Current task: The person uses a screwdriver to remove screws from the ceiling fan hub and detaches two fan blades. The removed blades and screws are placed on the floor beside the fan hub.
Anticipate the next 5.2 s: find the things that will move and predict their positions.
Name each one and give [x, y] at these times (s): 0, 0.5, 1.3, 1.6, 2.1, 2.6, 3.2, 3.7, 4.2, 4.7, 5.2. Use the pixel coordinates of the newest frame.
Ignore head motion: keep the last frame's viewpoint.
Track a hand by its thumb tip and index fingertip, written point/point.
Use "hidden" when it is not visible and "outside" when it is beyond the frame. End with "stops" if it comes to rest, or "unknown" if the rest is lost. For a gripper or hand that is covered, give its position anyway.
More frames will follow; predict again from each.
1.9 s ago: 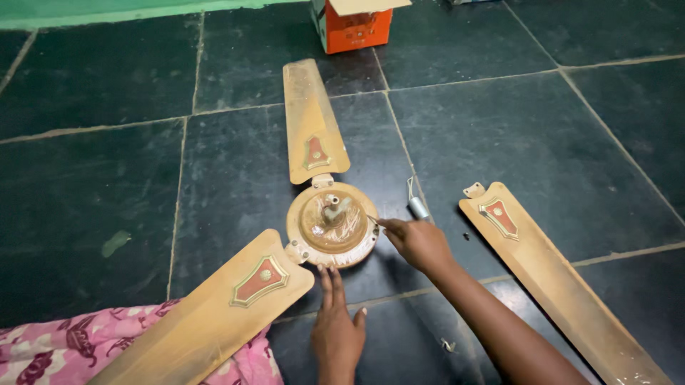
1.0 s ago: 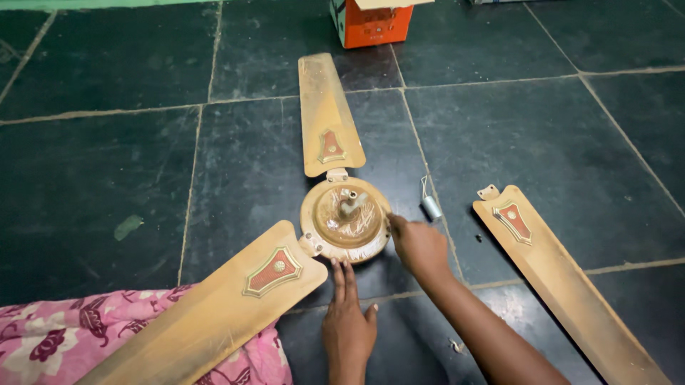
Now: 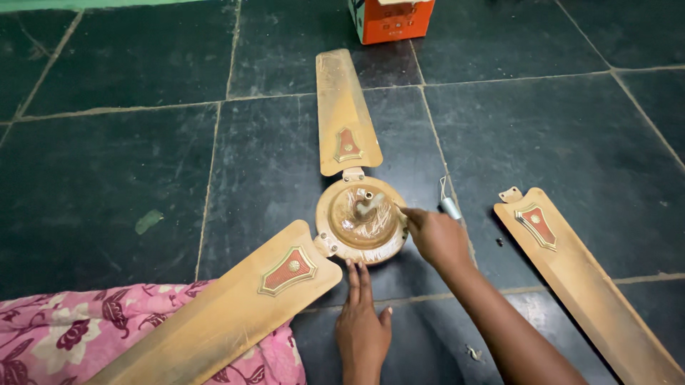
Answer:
yellow-handled screwdriver: [404, 212] [412, 226] [450, 225] [464, 213] [485, 206] [499, 201] [506, 199] [436, 237] [369, 276] [341, 256] [333, 243]
left hand: [388, 311]/[357, 261] [391, 312]/[357, 260] [415, 281]/[406, 244] [426, 224]/[406, 195] [440, 197]/[423, 156] [419, 183]/[415, 146] [392, 268]/[402, 229] [338, 312]/[305, 266] [363, 327]/[318, 288] [347, 325]/[300, 293] [298, 303]/[295, 293]
right hand: [407, 221]/[404, 210] [418, 239]/[412, 226] [453, 239]/[445, 215] [468, 231]/[459, 205] [486, 221]/[481, 193] [499, 214]/[496, 188] [506, 211]/[503, 186] [450, 258]/[433, 233] [367, 285]/[362, 271] [348, 265]/[338, 255] [334, 250]/[336, 234]

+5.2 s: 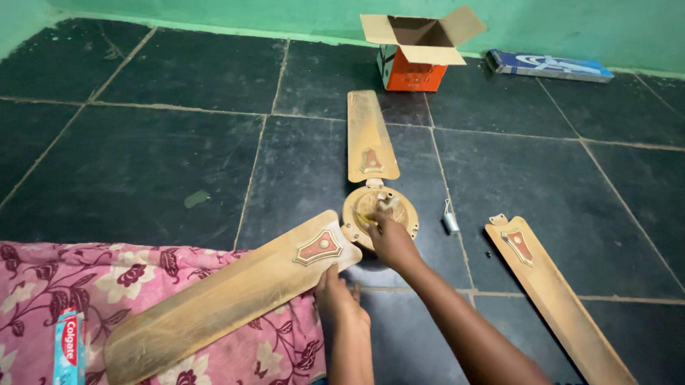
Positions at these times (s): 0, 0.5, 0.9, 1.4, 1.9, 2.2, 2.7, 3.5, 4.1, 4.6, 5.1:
yellow-handled screwdriver: [367, 221] [417, 200] [387, 188] [393, 199] [400, 174] [444, 184] [425, 169] [463, 220] [455, 196] [445, 200] [478, 237]
left hand: [335, 265]/[328, 263] [305, 273]/[303, 270] [289, 267]/[287, 258] [321, 251]/[325, 243] [325, 254]/[333, 246] [327, 253]/[330, 241] [349, 259]/[344, 250] [355, 252]/[347, 245] [355, 250]/[345, 245] [363, 250]/[350, 244] [379, 261]/[367, 251]
right hand: [368, 225]/[369, 215] [412, 210]/[418, 201] [390, 197]/[393, 193] [396, 208]/[402, 206] [395, 182]/[403, 179] [439, 189]/[440, 191] [414, 175]/[417, 182] [445, 217]/[444, 227] [452, 202]/[457, 201] [442, 213]/[448, 216] [472, 245]/[477, 245]

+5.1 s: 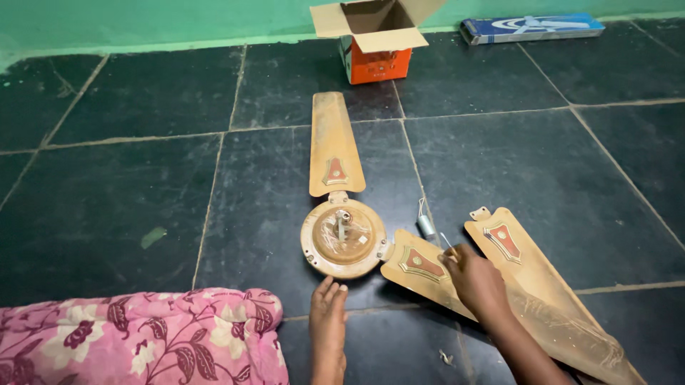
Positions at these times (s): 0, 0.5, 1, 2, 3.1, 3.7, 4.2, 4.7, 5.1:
yellow-handled screwdriver: [453, 251] [412, 255] [402, 251] [405, 246] [390, 249] [387, 246] [391, 251] [396, 258] [424, 230]
left hand: [342, 292]/[333, 280] [384, 308]/[362, 273] [384, 314]/[372, 267] [383, 317]/[381, 271] [371, 316]/[329, 283] [372, 316]/[333, 283] [370, 314]/[343, 280] [370, 303]/[348, 273] [368, 291]/[357, 264]
right hand: [445, 261]/[453, 259] [417, 261]/[419, 251] [415, 257]/[417, 249] [412, 251]/[409, 229] [393, 247]/[401, 246] [398, 240]/[399, 240] [382, 263]/[384, 254] [408, 269]/[406, 248] [440, 237]/[443, 221]

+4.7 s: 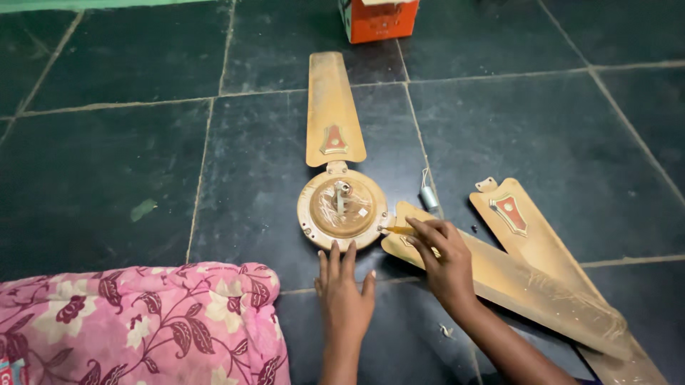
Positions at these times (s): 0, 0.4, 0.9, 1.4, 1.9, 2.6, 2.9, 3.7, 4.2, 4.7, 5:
yellow-handled screwdriver: [400, 230] [432, 201] [418, 205] [408, 209] [402, 212] [394, 217] [385, 208] [385, 212] [391, 213] stops
left hand: [373, 274]/[351, 244] [371, 262]/[360, 235] [371, 245]/[360, 217] [405, 214]/[410, 188] [388, 200]/[395, 171] [397, 189]/[377, 199] [396, 191]/[372, 198] [380, 194]/[363, 190] [402, 183]/[374, 199] [394, 205]/[404, 192] [390, 201]/[379, 195]
right hand: [413, 240]/[411, 219] [448, 208]/[452, 191] [421, 214]/[426, 193] [418, 213]/[423, 196] [442, 201]/[441, 182] [393, 235]/[387, 227] [391, 240]/[382, 214] [395, 234]/[386, 217] [391, 242]/[383, 218] [394, 241]/[381, 215] [433, 211]/[423, 199]

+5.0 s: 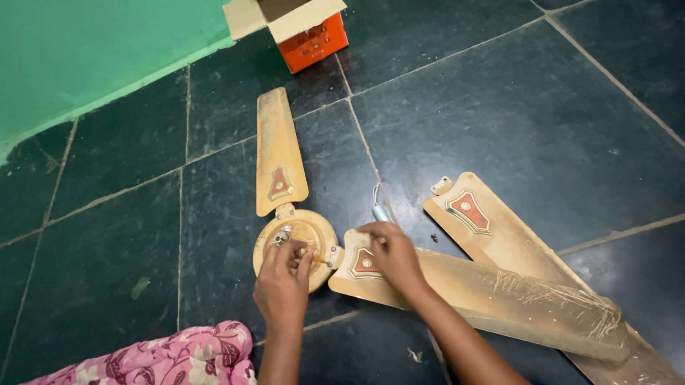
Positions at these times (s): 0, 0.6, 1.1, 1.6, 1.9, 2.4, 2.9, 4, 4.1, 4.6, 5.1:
yellow-handled screwdriver: [316, 258] [325, 263] [317, 258] [308, 254] [321, 262] [317, 259] [313, 257] [315, 260] [316, 261] [339, 233] [368, 214]
left hand: [311, 252]/[300, 249] [320, 236]/[303, 256] [310, 256]/[318, 243] [307, 243]/[293, 244] [320, 240]/[304, 255] [332, 266]/[342, 250] [323, 246]/[301, 257] [325, 244]/[302, 259] [329, 240]/[305, 258] [304, 257]/[296, 247] [330, 265]/[336, 257]
right hand: [374, 239]/[362, 230] [341, 291]/[317, 272] [344, 283]/[316, 265] [373, 238]/[359, 223] [331, 276]/[326, 251] [335, 271]/[329, 260] [337, 271]/[328, 271] [338, 281]/[324, 277] [337, 292]/[325, 282] [351, 259]/[330, 236] [377, 229]/[366, 207]

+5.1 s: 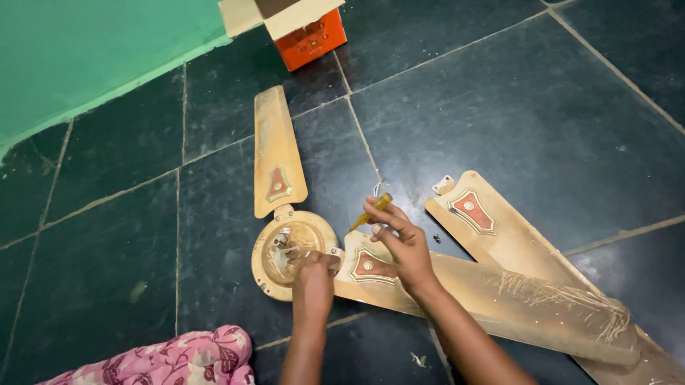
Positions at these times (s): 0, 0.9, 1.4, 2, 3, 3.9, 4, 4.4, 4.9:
yellow-handled screwdriver: [367, 215] [350, 231] [324, 263] [327, 306] [319, 319] [316, 318] [317, 318] [390, 227] [435, 220]
small metal screw: hidden [277, 305] [294, 316] [308, 317] [308, 312] [306, 315] [309, 316] hidden hidden
left hand: [329, 267]/[335, 259] [277, 315]/[269, 298] [289, 328]/[289, 313] [310, 324]/[308, 312] [313, 323]/[314, 311] [305, 320]/[313, 305] [309, 322]/[314, 307] [307, 327]/[308, 313] [316, 325]/[312, 311]
right hand: [377, 230]/[365, 208] [355, 237]/[345, 224] [331, 271]/[333, 229] [314, 321]/[310, 317] [319, 325]/[304, 308] [317, 327]/[303, 311] [317, 326]/[302, 310] [390, 237]/[379, 225] [433, 227]/[438, 220]

